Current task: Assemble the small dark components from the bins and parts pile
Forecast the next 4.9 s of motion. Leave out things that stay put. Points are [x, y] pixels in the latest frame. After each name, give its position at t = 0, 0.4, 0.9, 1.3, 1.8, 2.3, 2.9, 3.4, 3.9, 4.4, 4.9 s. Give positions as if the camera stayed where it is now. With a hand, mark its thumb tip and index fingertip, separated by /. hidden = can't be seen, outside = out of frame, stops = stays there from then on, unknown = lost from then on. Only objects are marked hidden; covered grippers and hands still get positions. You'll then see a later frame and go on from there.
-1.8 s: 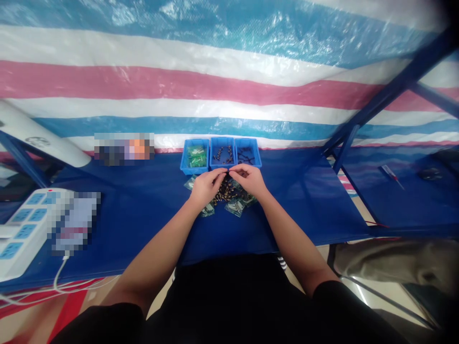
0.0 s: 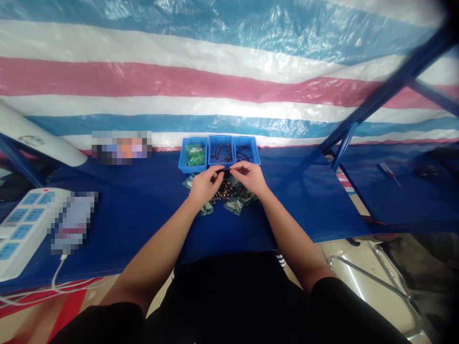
small dark cylindrical component: [227, 168] [227, 170] [226, 169] [227, 169] [227, 170] [226, 170] [227, 170] [227, 172] [227, 172] [227, 172] [241, 159]
right hand: [232, 172]/[231, 169] [231, 172]/[230, 170] [230, 174]/[229, 170] [230, 173]/[229, 171] [230, 173]/[228, 170] [229, 173]/[228, 170] [229, 173]/[228, 171] [230, 173]/[228, 172] [231, 172]/[228, 172] [231, 172]/[228, 171] [243, 158]/[243, 161]

